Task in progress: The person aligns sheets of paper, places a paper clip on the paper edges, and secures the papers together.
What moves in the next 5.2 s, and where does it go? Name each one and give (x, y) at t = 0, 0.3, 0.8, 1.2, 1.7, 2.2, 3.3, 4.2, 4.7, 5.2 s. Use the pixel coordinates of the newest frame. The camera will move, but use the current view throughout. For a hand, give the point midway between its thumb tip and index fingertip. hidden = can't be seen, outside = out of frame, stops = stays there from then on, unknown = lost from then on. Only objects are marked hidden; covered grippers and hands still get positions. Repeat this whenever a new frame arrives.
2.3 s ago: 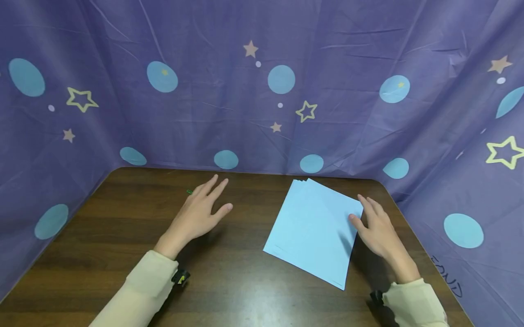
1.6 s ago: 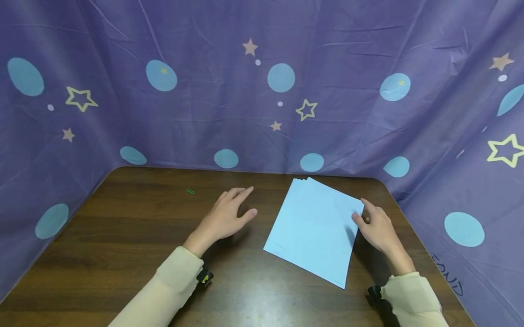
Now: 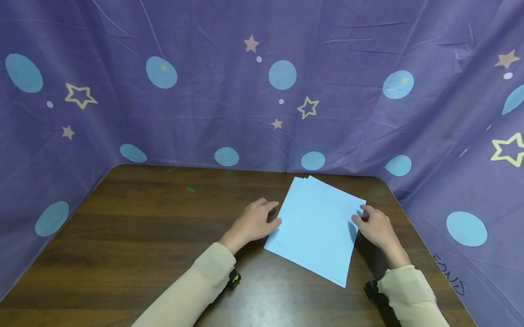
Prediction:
stack of light blue paper sheets: (317, 226) (317, 226) (316, 227) (316, 227) (316, 227) (315, 226) (310, 225) (304, 223) (302, 223) (298, 223)
left hand: (274, 211) (278, 215) (283, 220) (281, 224) (281, 227) (280, 229) (275, 229) (270, 229) (268, 230) (265, 231)
right hand: (351, 211) (351, 213) (348, 216) (347, 219) (347, 220) (345, 218) (339, 216) (333, 214) (330, 213) (327, 212)

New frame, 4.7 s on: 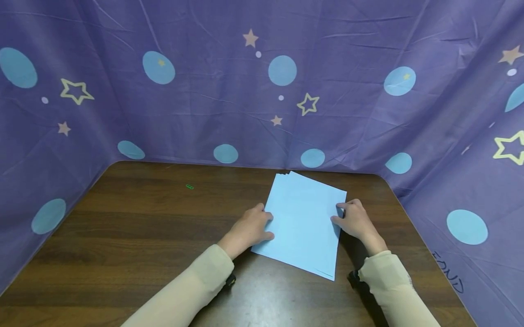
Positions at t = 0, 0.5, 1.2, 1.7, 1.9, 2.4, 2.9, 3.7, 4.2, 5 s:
stack of light blue paper sheets: (301, 221) (298, 221) (293, 220) (289, 220) (288, 220) (286, 220) (283, 219) (279, 219) (274, 218) (269, 217)
left hand: (267, 228) (264, 229) (259, 231) (256, 232) (255, 232) (253, 232) (251, 232) (245, 233) (240, 235) (235, 235)
right hand: (330, 212) (326, 210) (321, 209) (317, 209) (316, 209) (313, 208) (310, 207) (305, 206) (299, 205) (294, 203)

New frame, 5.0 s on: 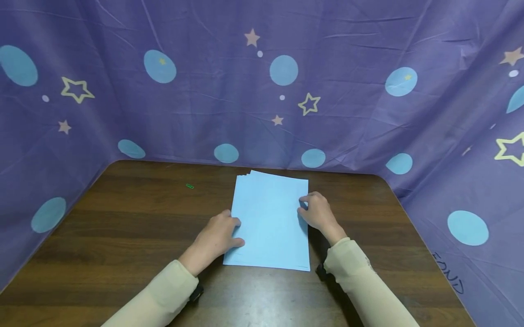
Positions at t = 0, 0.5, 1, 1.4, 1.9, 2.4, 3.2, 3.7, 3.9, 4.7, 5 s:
left hand: (235, 235) (232, 236) (230, 236) (228, 236) (228, 236) (228, 230) (226, 211) (225, 201) stops

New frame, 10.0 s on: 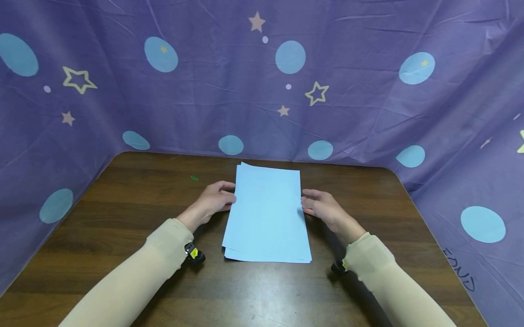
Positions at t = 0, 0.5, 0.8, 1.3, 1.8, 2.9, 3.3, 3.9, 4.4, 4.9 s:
stack of light blue paper sheets: (267, 210) (268, 210) (267, 209) (267, 208) (268, 205) (268, 198) (266, 198) (267, 197) stops
left hand: (229, 191) (230, 191) (230, 189) (230, 187) (231, 185) (232, 181) (232, 180) (231, 180) stops
right hand: (296, 196) (297, 197) (296, 196) (296, 197) (296, 197) (296, 192) (296, 191) (295, 188) (297, 186) (299, 183)

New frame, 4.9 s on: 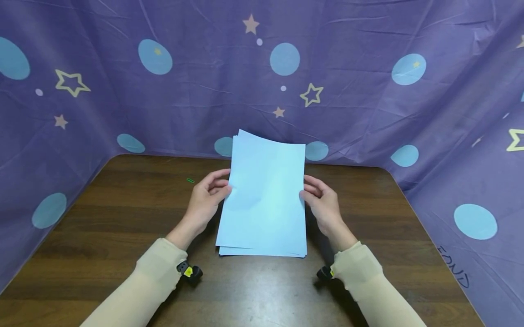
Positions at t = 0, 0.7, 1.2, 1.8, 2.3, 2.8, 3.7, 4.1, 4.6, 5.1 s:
stack of light blue paper sheets: (265, 195) (265, 195) (264, 195) (265, 192) (267, 185) (267, 179) (268, 172) stops
left hand: (225, 179) (224, 179) (221, 180) (220, 177) (222, 173) stops
right hand: (295, 184) (297, 184) (297, 184) (299, 181) (302, 177) (302, 174) (306, 173) stops

